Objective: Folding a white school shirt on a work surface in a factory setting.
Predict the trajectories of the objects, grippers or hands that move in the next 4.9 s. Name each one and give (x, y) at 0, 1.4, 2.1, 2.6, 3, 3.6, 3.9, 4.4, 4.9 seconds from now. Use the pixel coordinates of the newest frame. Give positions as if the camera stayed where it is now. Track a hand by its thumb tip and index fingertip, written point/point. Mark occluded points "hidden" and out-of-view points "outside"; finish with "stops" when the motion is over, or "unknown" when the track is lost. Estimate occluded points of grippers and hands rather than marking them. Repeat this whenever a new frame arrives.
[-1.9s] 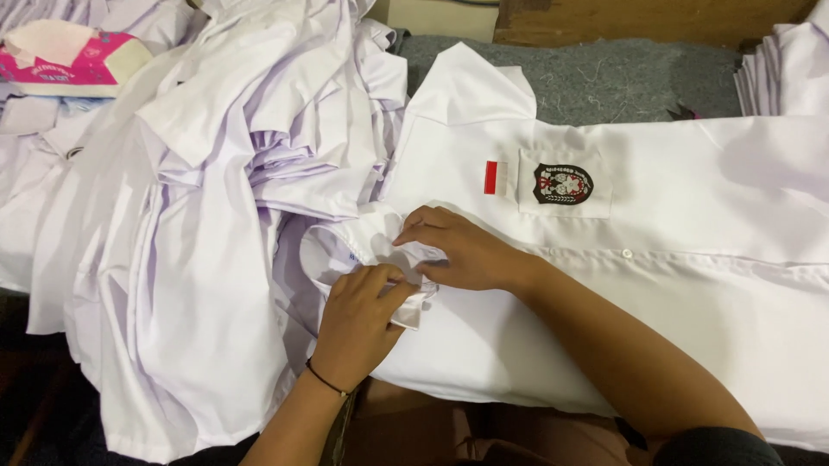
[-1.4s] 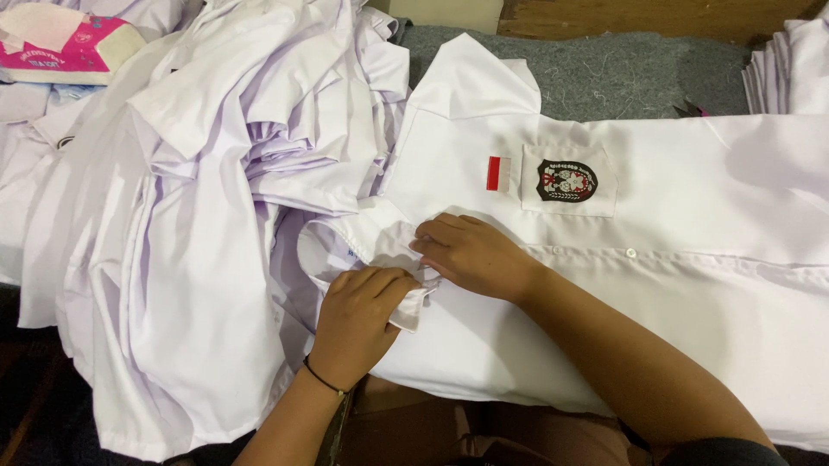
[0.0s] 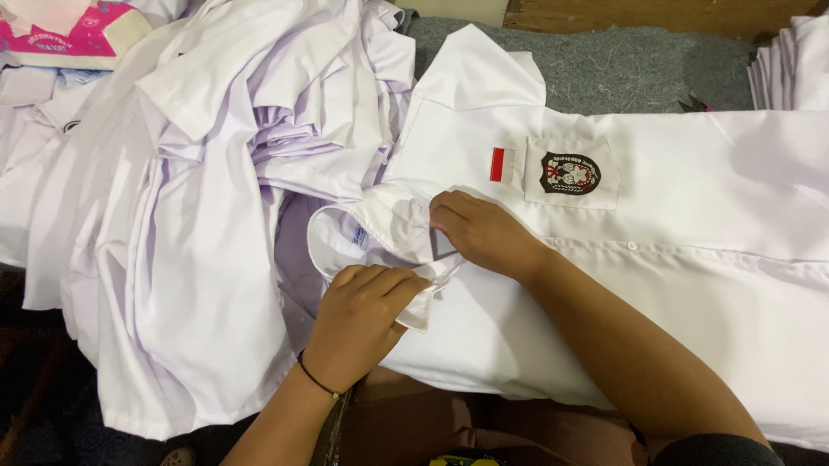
left hand: (388, 310)/(424, 285) (403, 242)/(386, 242) (362, 198)/(349, 213) (392, 238)/(372, 236) (401, 263)/(414, 241) (410, 253)/(418, 242) (419, 243)/(419, 236) (416, 240)/(408, 225) (414, 237)/(401, 222)
right hand: (441, 221)/(435, 222) (432, 231)/(440, 226) (430, 239)/(446, 231) (437, 237)/(442, 230) (441, 230)/(440, 226) (437, 239)/(441, 242) (441, 235)/(441, 243) (438, 229)/(439, 235) (433, 231)/(434, 232)

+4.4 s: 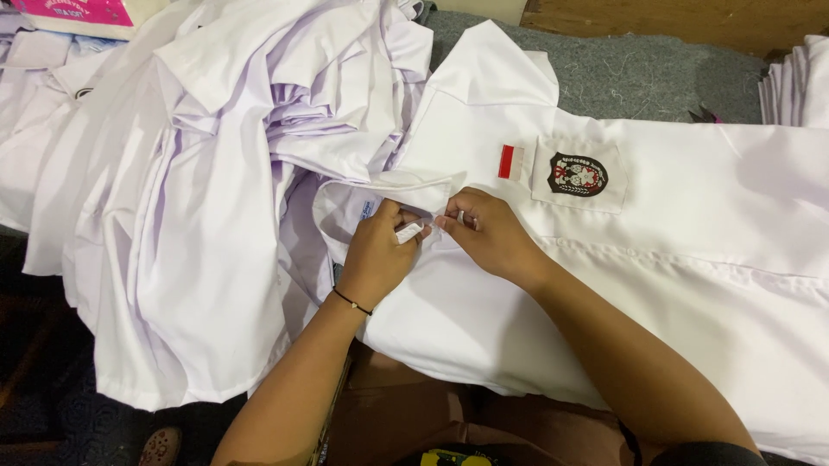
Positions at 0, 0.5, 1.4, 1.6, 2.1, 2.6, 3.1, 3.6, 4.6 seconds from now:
left hand: (424, 227)/(417, 212) (422, 224)/(409, 209) (424, 223)/(406, 205) (408, 223)/(404, 218) (430, 234)/(446, 154) (418, 227)/(420, 219) (414, 225)/(424, 221) (415, 224)/(422, 224) (416, 220)/(434, 218)

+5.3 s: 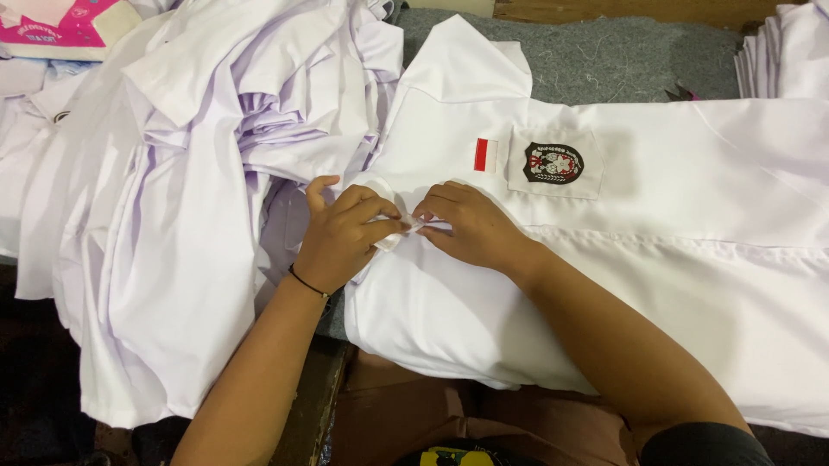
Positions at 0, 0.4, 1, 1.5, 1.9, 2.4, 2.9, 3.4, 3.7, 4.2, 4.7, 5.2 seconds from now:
left hand: (390, 226)/(400, 228) (390, 223)/(394, 226) (378, 237)/(391, 232) (372, 245)/(390, 239) (358, 246)/(376, 245) (392, 235)/(405, 219) (467, 231)/(473, 224) (472, 242)/(476, 234) (469, 250)/(476, 246) (464, 262)/(470, 259) (471, 248)/(476, 243) (467, 243)/(474, 238)
right hand: (420, 227)/(418, 217) (420, 232)/(417, 217) (427, 225)/(427, 225) (464, 229)/(466, 225) (501, 228)/(501, 223) (533, 233)/(530, 225) (494, 222)/(487, 218) (495, 235)/(488, 227) (487, 239)/(482, 228) (485, 257)/(491, 236) (489, 230)/(494, 228) (483, 228)/(490, 229)

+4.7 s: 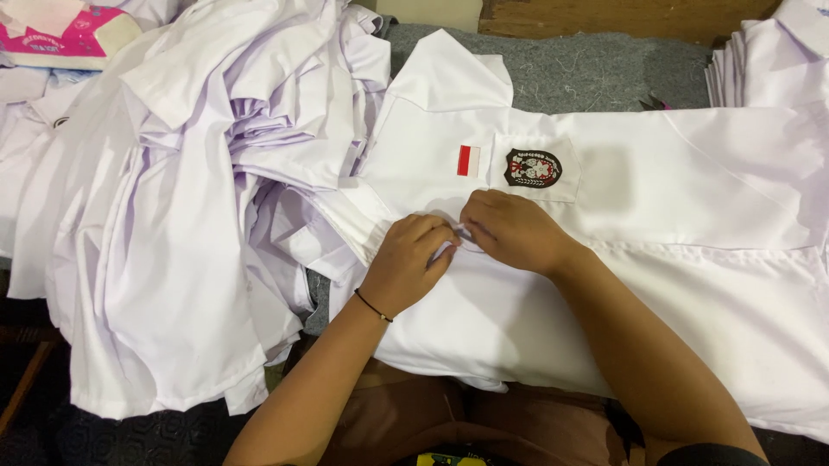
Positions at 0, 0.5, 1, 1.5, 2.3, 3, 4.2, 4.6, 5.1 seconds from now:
left hand: (453, 247)/(457, 242) (449, 242)/(456, 238) (449, 242)/(451, 237) (450, 242)/(449, 240) (447, 235)/(448, 235) (443, 234)/(452, 239) (398, 246)/(404, 218) (352, 248)/(379, 238) (343, 256)/(377, 237)
right hand: (470, 231)/(475, 229) (464, 229)/(471, 229) (467, 234)/(474, 236) (465, 238)/(467, 233) (466, 236)/(463, 229) (467, 230)/(461, 230) (534, 254)/(533, 247) (574, 254)/(573, 252) (585, 260)/(603, 265)

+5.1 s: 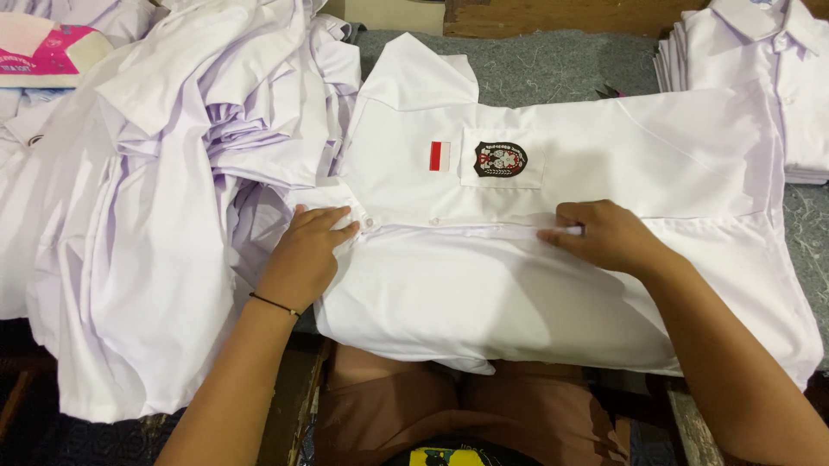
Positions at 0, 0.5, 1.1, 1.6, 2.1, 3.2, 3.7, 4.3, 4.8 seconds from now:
left hand: (323, 250)/(355, 230) (481, 222)/(497, 212) (496, 217)/(494, 216) (500, 214)/(493, 216) (498, 216)/(496, 215) (495, 217)/(492, 219) (499, 216)/(499, 217) (498, 219)/(501, 223) (502, 223)/(504, 204)
right hand: (549, 236)/(567, 240) (505, 232)/(504, 221) (504, 234)/(506, 223) (504, 234)/(503, 223) (504, 230)/(508, 223) (504, 231)/(509, 221) (508, 223)/(513, 222) (509, 224)/(517, 219) (512, 217)/(514, 220)

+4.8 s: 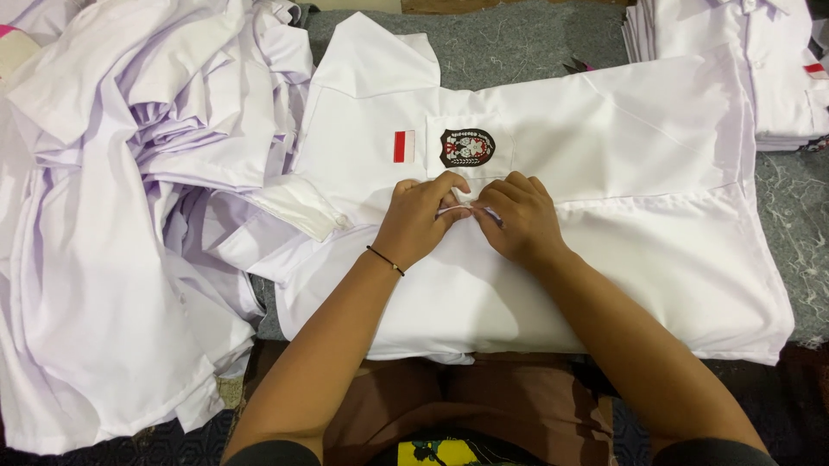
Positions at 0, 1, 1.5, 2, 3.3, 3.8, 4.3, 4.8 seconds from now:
left hand: (467, 214)/(468, 194) (464, 211)/(464, 213) (447, 223)/(452, 214) (404, 227)/(411, 202) (368, 217)/(356, 165) (526, 219)/(535, 196) (543, 208)/(538, 206) (542, 208)/(535, 198)
right hand: (478, 206)/(479, 209) (476, 209)/(477, 206) (502, 215)/(498, 206) (593, 215)/(590, 209) (715, 185)/(747, 175) (732, 171)/(747, 185) (738, 163)/(753, 172) (565, 194)/(570, 193)

